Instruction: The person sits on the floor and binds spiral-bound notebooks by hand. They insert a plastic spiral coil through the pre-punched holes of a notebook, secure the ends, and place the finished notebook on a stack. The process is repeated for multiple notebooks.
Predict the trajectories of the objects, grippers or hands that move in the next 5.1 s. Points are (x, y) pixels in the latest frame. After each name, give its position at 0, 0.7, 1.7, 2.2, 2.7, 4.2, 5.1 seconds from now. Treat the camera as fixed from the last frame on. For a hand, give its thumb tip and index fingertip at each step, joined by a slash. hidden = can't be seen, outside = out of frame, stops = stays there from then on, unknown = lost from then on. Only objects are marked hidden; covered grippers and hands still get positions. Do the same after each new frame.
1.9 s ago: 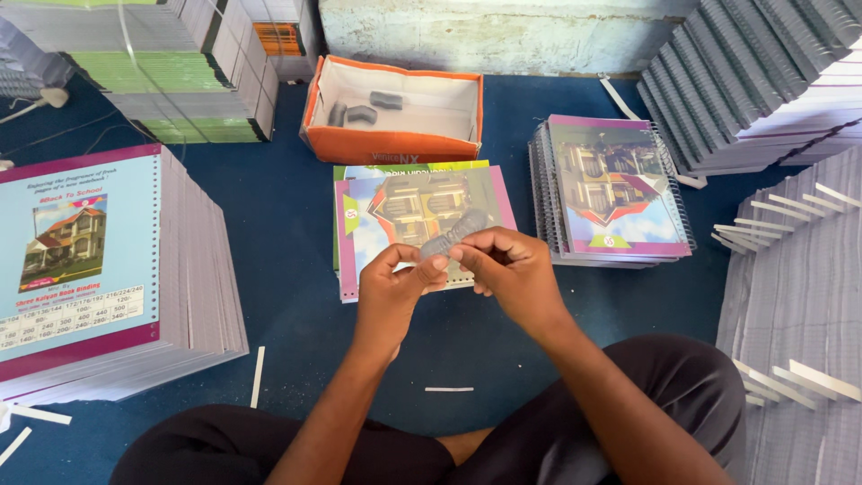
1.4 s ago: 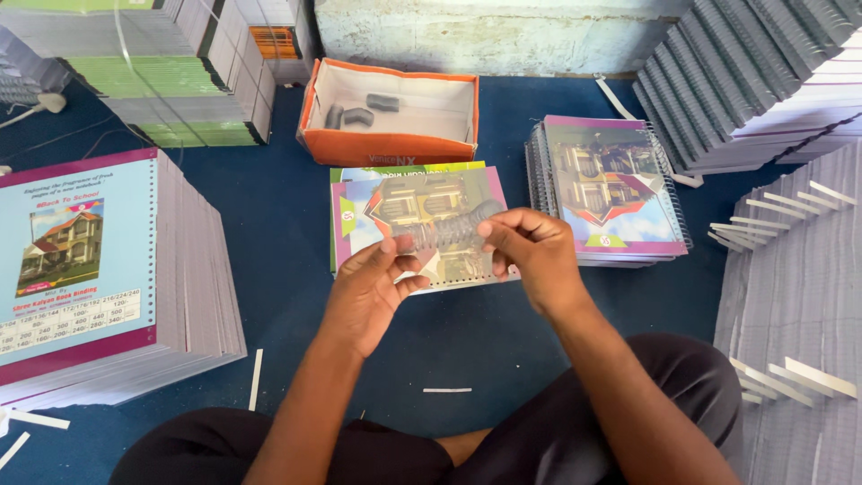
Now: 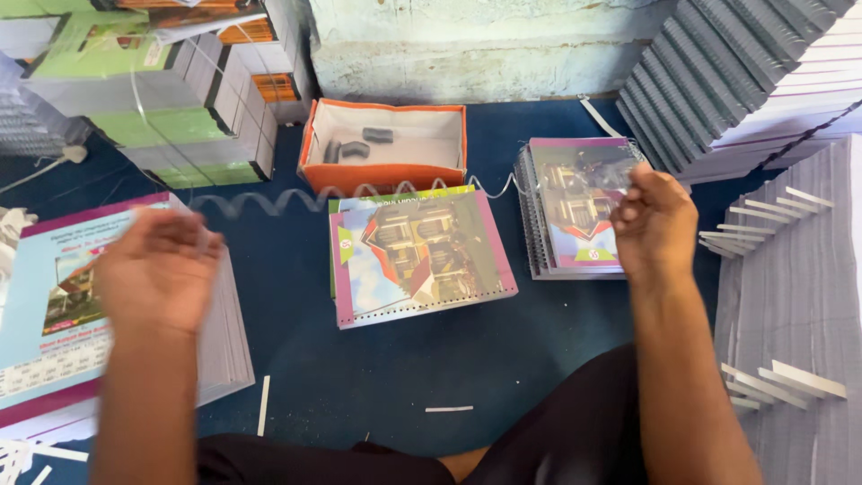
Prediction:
clear plastic spiral coil: (404, 193) (404, 288) (360, 317) (327, 341) (287, 358) (306, 361) (305, 362)
left hand: (147, 220)/(160, 226) (347, 260)/(367, 280) (351, 343)/(345, 312) (334, 350)/(334, 342) (318, 326)/(320, 347) (335, 308)/(345, 324) (336, 306)/(346, 324)
right hand: (646, 172)/(644, 179) (412, 299)/(412, 295) (391, 327)/(395, 304) (360, 353)/(358, 348) (344, 339)/(342, 337) (345, 323)/(340, 337) (345, 319)/(339, 339)

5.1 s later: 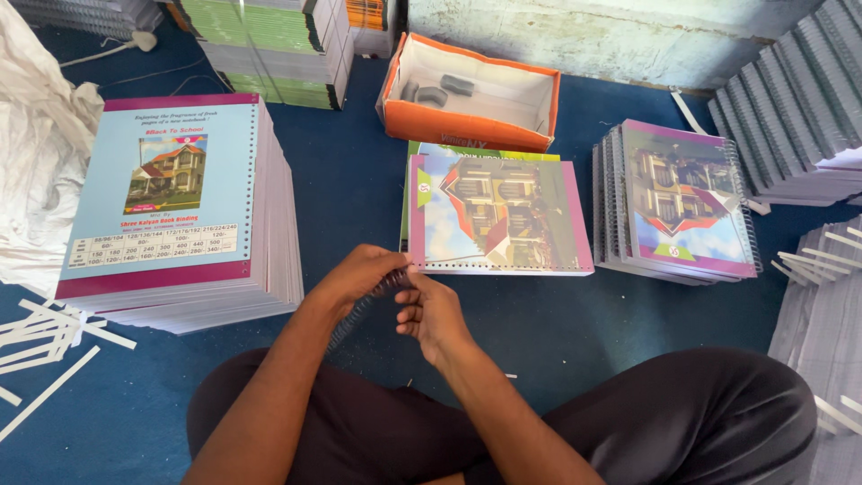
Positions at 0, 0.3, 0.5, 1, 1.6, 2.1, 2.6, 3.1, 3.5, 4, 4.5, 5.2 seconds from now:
clear plastic spiral coil: (366, 302) (366, 302) (365, 302) (361, 301) (356, 295) (353, 296) (356, 296) (361, 294) (363, 292) (369, 286) (374, 284) (382, 279)
left hand: (406, 253)/(409, 274) (405, 252)/(410, 272) (405, 254)/(409, 273) (406, 283)/(397, 249) (397, 251)/(396, 254) (392, 258)/(390, 250) (399, 270)/(393, 249) (401, 270)/(392, 250) (405, 282)/(395, 241) (399, 278)/(390, 243) (395, 279)/(389, 237) (395, 252)/(392, 251)
right hand: (413, 268)/(402, 286) (414, 265)/(403, 282) (413, 267)/(404, 284) (413, 256)/(411, 286) (412, 269)/(415, 268) (411, 274)/(411, 271) (418, 262)/(405, 281) (420, 258)/(407, 274) (419, 257)/(415, 266) (410, 265)/(412, 271) (421, 256)/(407, 276) (411, 269)/(414, 258)

